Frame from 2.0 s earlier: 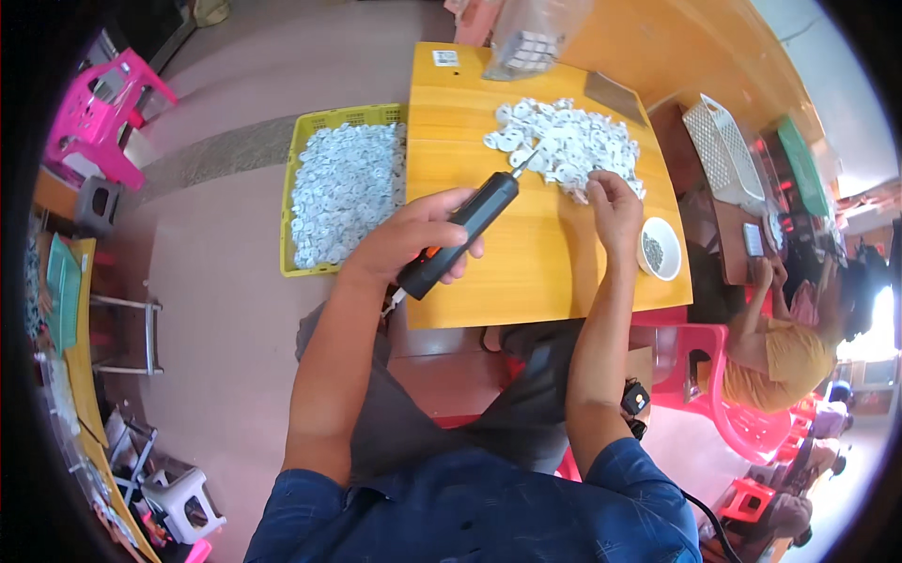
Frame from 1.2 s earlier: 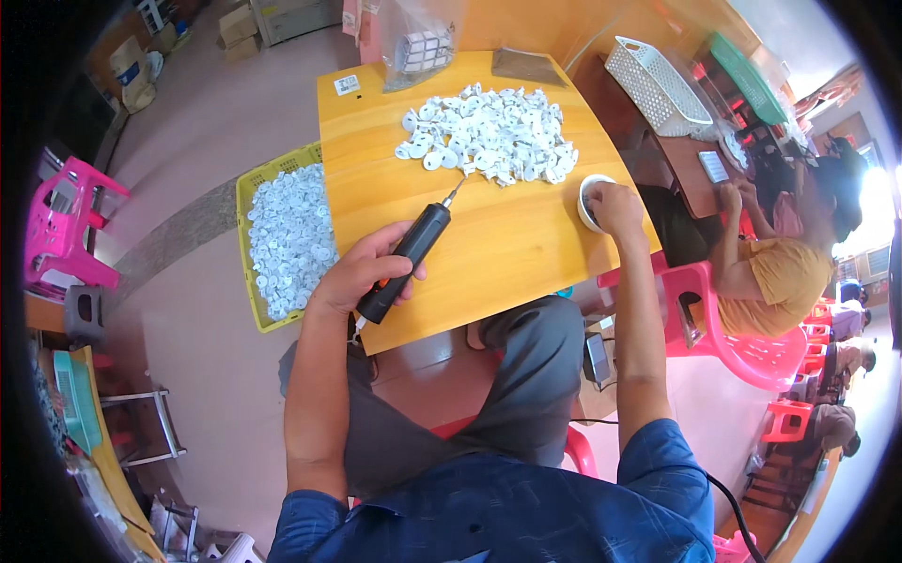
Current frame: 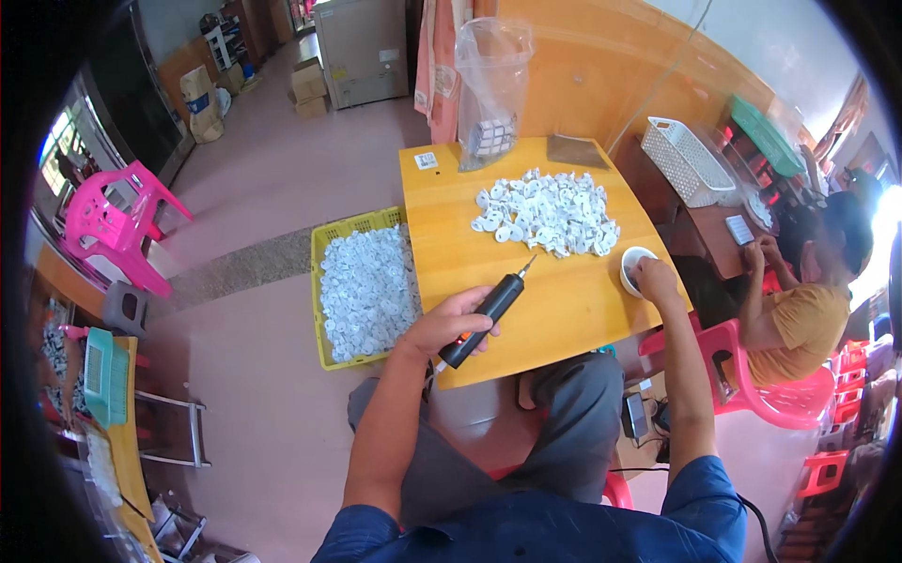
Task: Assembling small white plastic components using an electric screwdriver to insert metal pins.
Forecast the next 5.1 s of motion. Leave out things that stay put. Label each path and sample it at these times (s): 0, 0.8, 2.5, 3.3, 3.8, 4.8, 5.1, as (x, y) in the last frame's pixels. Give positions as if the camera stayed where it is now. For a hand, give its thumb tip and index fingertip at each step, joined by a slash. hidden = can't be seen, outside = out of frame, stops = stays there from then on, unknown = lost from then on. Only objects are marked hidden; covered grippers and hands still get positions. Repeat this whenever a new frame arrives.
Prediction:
black electric screwdriver: (482, 320) (484, 317) (478, 308) (461, 305) (467, 303) stops
left hand: (492, 321)/(503, 294) (493, 320)/(506, 293) (484, 297)/(493, 284) (468, 295)/(471, 279) (474, 295)/(477, 279) (483, 296)/(484, 283) (482, 296)/(484, 283)
right hand: (633, 270)/(641, 272) (638, 264)/(641, 264) (522, 239)/(520, 235) (504, 241)/(504, 229) (511, 234)/(511, 234) (502, 243)/(502, 241) (502, 243)/(502, 241)

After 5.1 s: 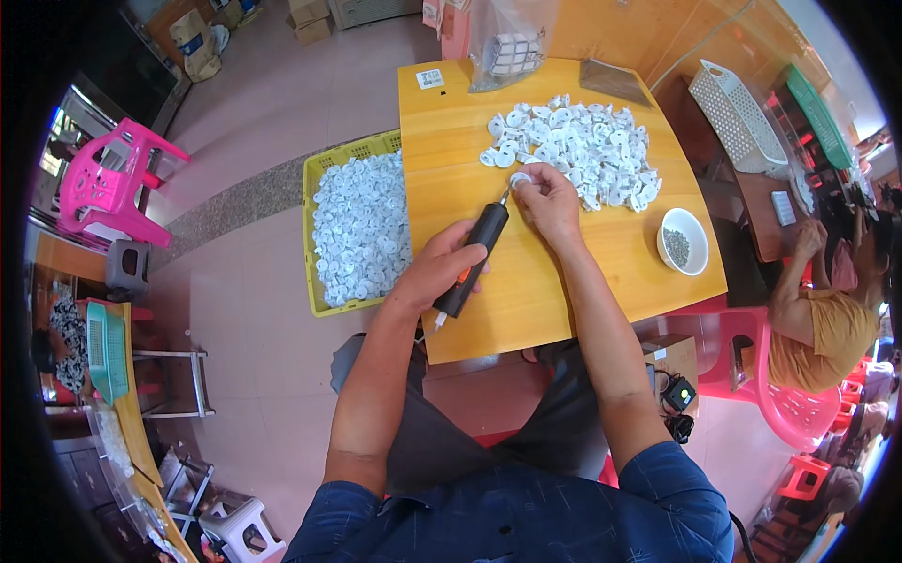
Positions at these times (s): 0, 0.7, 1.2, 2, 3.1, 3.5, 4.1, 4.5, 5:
black electric screwdriver: (472, 259) (471, 260) (469, 261) (468, 261) (470, 261) (472, 262) (475, 262) (473, 264) (453, 257)
left hand: (486, 251)/(490, 232) (482, 258)/(487, 232) (479, 257)/(485, 229) (479, 258)/(485, 230) (481, 259)/(486, 229) (484, 260)/(489, 227) (485, 260)/(490, 227) (480, 259)/(489, 233) (455, 245)/(470, 220)

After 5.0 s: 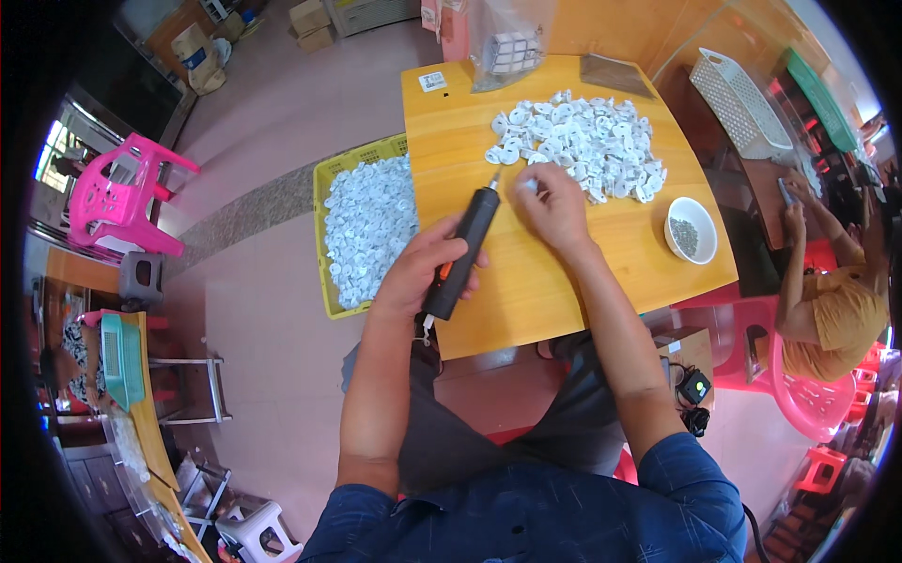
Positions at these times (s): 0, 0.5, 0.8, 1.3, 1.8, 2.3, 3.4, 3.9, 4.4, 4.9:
black electric screwdriver: (462, 253) (459, 231) (466, 246) (458, 242) (447, 247) (445, 252) (463, 270) (467, 268) (483, 268) (459, 257)
small round white plastic component: (528, 186) (507, 221) stops
left hand: (463, 241)/(478, 217) (460, 218)/(474, 201) (472, 240)/(479, 210) (467, 234)/(474, 207) (454, 239)/(461, 211) (458, 236)/(467, 226) (468, 270)/(487, 234) (473, 269)/(489, 233) (491, 268)/(504, 235) (467, 256)/(476, 221)
right hand: (522, 191)/(523, 184) (567, 230)/(565, 213) (696, 218)/(696, 207) (679, 214)/(681, 212) (686, 220)/(688, 217) (688, 209)/(694, 206) (606, 171)/(603, 163) (542, 186)/(540, 183) (546, 184)/(543, 181) (565, 180)/(562, 174)

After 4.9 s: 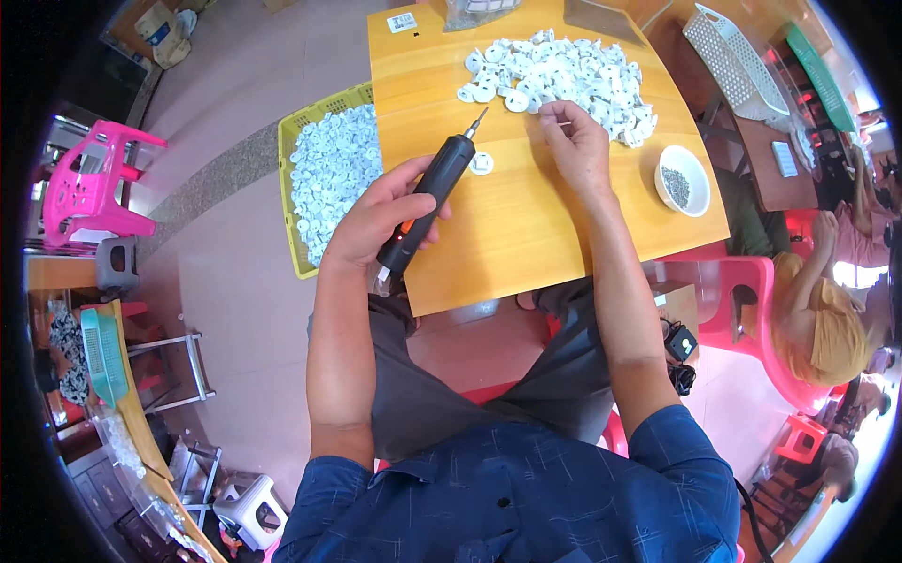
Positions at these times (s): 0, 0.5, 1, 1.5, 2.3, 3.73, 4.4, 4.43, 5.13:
black electric screwdriver: (427, 203) (437, 204) (429, 201) (428, 201) (433, 203) (452, 221) (451, 225) (453, 227) (451, 237)
left hand: (435, 200)/(446, 163) (446, 202)/(456, 167) (437, 197)/(447, 163) (437, 197)/(449, 162) (443, 202)/(456, 167) (464, 226)/(479, 186) (465, 231)/(481, 187) (464, 234)/(481, 188) (457, 244)/(478, 202)
right hand: (545, 119)/(542, 113) (514, 116)/(513, 110) (516, 107)/(515, 102) (511, 104)/(518, 106) (535, 142)/(544, 143) (535, 134)/(532, 128) (531, 147)/(534, 140) (532, 150)/(535, 142) (531, 162)/(530, 149)

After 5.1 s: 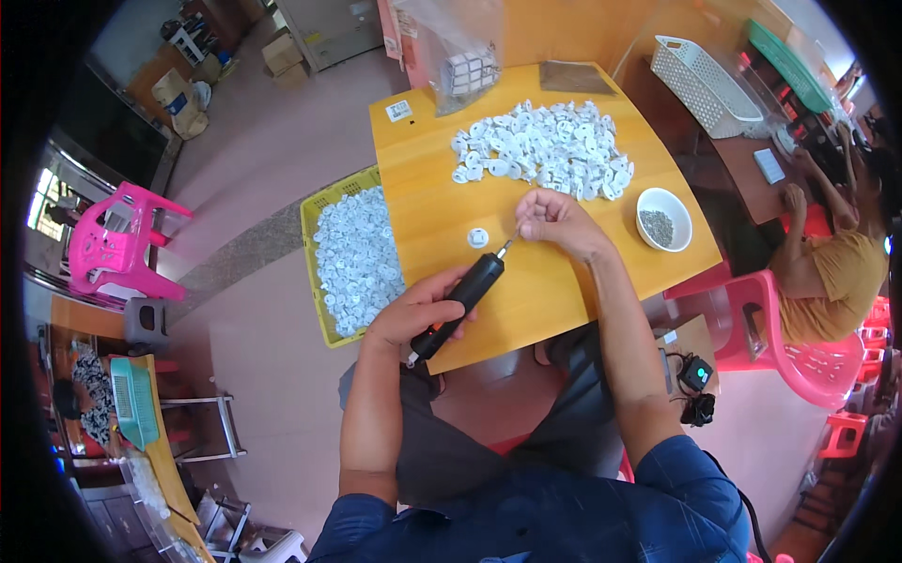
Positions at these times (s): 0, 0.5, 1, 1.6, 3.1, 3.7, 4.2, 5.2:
black electric screwdriver: (459, 305) (461, 293) (455, 289) (457, 289) (464, 285) (464, 291) (467, 285) (486, 276)
small round white plastic component: hidden hidden (570, 196) (559, 202) (542, 201) (543, 197) (539, 183) (536, 177)
left hand: (464, 311)/(480, 273) (465, 297)/(476, 258) (460, 291)/(471, 255) (463, 291)/(473, 255) (470, 286)/(479, 247) (475, 294)/(487, 252) (478, 293)/(488, 259) (495, 283)/(505, 248)
right hand: (521, 232)/(520, 221) (543, 195)/(542, 183) (573, 192)/(574, 184) (566, 202)/(566, 197) (532, 198)/(528, 188) (536, 199)/(538, 186) (535, 184)/(531, 166) (535, 181)/(529, 167)

